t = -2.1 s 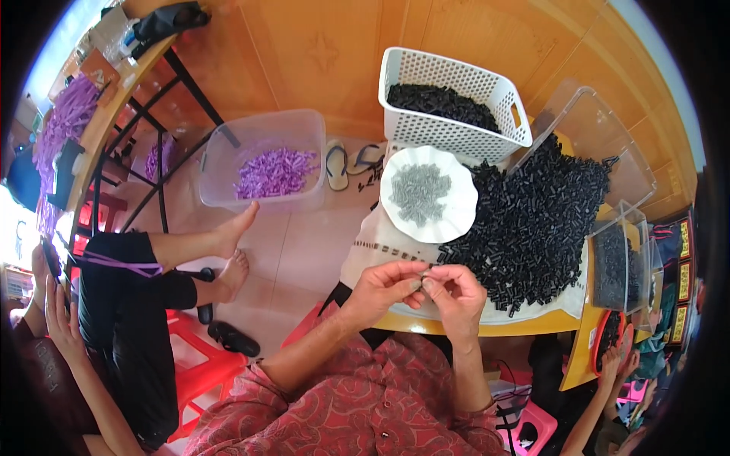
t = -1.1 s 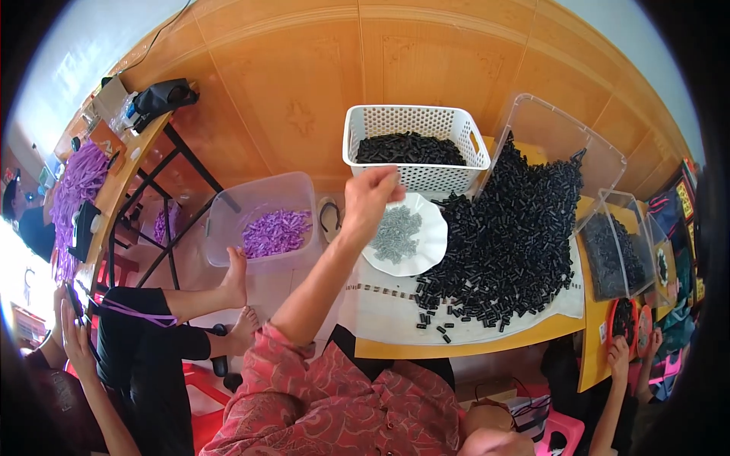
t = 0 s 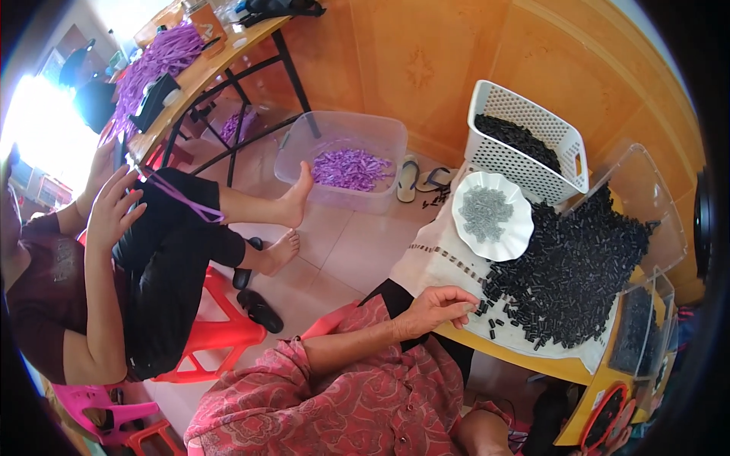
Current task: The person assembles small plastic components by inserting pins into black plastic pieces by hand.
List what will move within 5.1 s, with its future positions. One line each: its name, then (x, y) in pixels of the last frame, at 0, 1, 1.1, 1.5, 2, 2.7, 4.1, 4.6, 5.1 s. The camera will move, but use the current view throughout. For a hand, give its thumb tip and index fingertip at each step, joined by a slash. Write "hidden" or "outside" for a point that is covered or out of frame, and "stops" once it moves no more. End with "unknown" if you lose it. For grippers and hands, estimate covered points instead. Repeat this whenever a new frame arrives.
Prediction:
black plastic barrel piece: hidden hidden hidden hidden hidden hidden (471, 315) (468, 309) (460, 299)
left hand: (467, 308)/(477, 304) (468, 307)/(478, 303) (467, 305)/(477, 302) (468, 311)/(478, 307) (462, 306)/(471, 304) (458, 307)/(469, 304) (462, 315)/(472, 308) (461, 312)/(469, 306) (455, 296)/(466, 295)
right hand: outside outside outside outside outside (519, 347)/(528, 342) (472, 323)/(484, 313) (474, 315)/(478, 308) (485, 296)/(489, 289)

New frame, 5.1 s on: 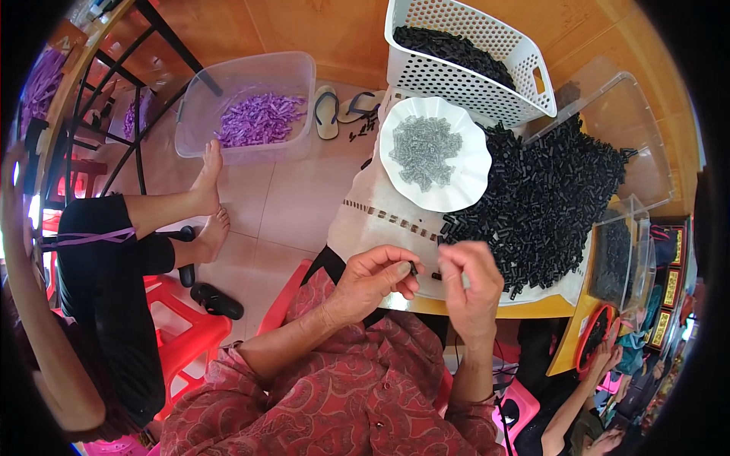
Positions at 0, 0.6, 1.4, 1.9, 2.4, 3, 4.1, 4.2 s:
left hand: (406, 266)/(419, 261) (400, 260)/(416, 253) (401, 265)/(414, 245) (403, 268)/(414, 253) (399, 262)/(411, 248) stops
right hand: (444, 262)/(448, 254) (452, 195)/(451, 189) (457, 203)/(458, 198) (461, 216)/(462, 208) (464, 216)/(467, 211) (471, 220)/(474, 215) (456, 227)/(460, 214) (457, 225)/(460, 213)

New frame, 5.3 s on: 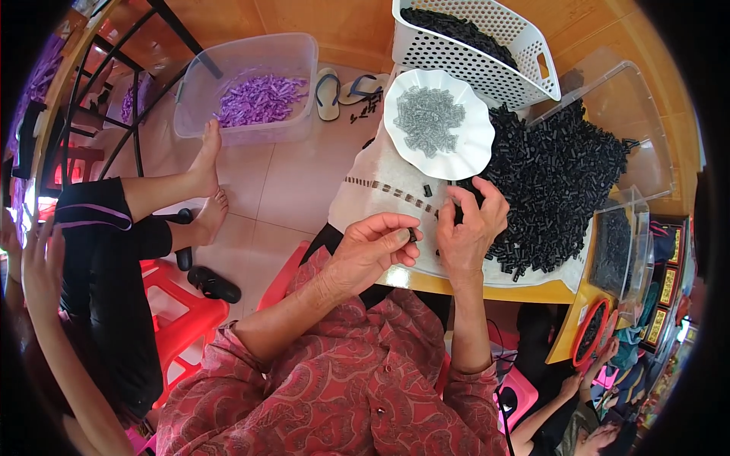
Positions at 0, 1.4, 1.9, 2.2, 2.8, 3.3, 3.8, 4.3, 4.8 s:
right hand: (453, 205)/(454, 192) (458, 211)/(463, 204) (432, 245)/(438, 244) (424, 242)/(430, 241) (423, 246)/(431, 244) (464, 243)/(465, 239) (485, 265)/(486, 259) (474, 257)/(475, 250) (479, 265)/(481, 257)

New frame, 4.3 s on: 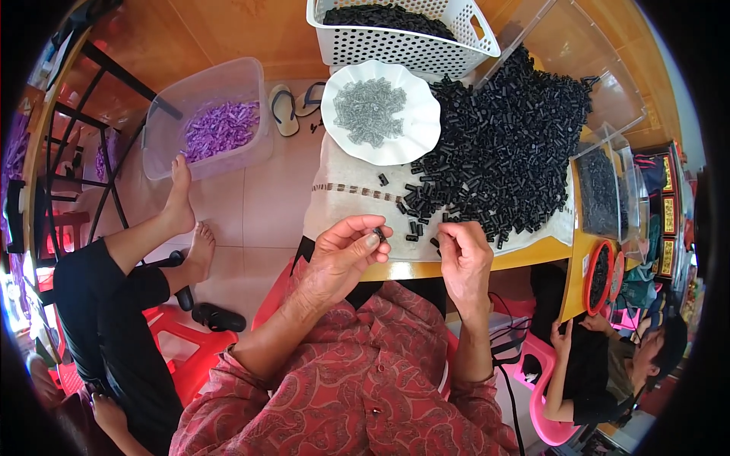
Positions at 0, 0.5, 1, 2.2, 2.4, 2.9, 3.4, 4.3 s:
small black plastic pin: hidden hidden hidden hidden hidden (430, 222) (412, 237) (404, 238)
right hand: (448, 235)/(447, 228) (456, 241)/(455, 233) (444, 229)/(441, 222) (447, 238)/(447, 233) (439, 225)/(438, 219) (438, 229)/(442, 224) (418, 244)/(426, 239) (410, 246)/(407, 230)

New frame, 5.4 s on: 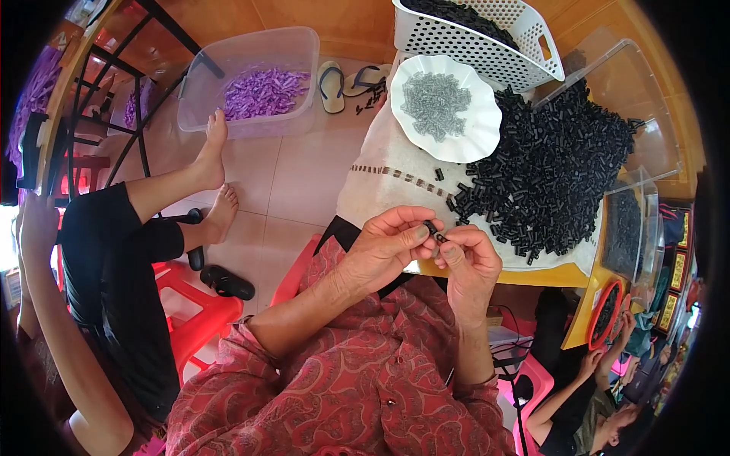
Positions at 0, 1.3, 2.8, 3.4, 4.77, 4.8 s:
right hand: (445, 246)/(449, 240) (443, 241)/(447, 243) (430, 248)/(445, 245) (423, 249)/(441, 246) (432, 247)/(441, 242) (431, 247)/(441, 242)

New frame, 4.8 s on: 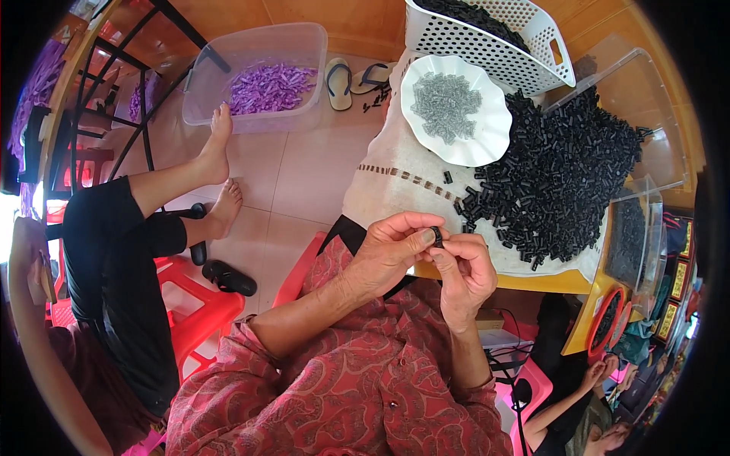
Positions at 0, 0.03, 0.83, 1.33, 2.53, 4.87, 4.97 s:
left hand: (424, 236)/(438, 221) (425, 236)/(438, 222) (426, 236)/(438, 209) (433, 248)/(448, 215) (439, 263)/(451, 219) (446, 240)/(452, 231) (449, 243)/(456, 234)
right hand: (438, 251)/(448, 246) (438, 250)/(448, 246) (434, 250)/(452, 228) (434, 252)/(453, 228) (440, 251)/(456, 234) (476, 234)/(479, 228) (473, 234)/(477, 226)

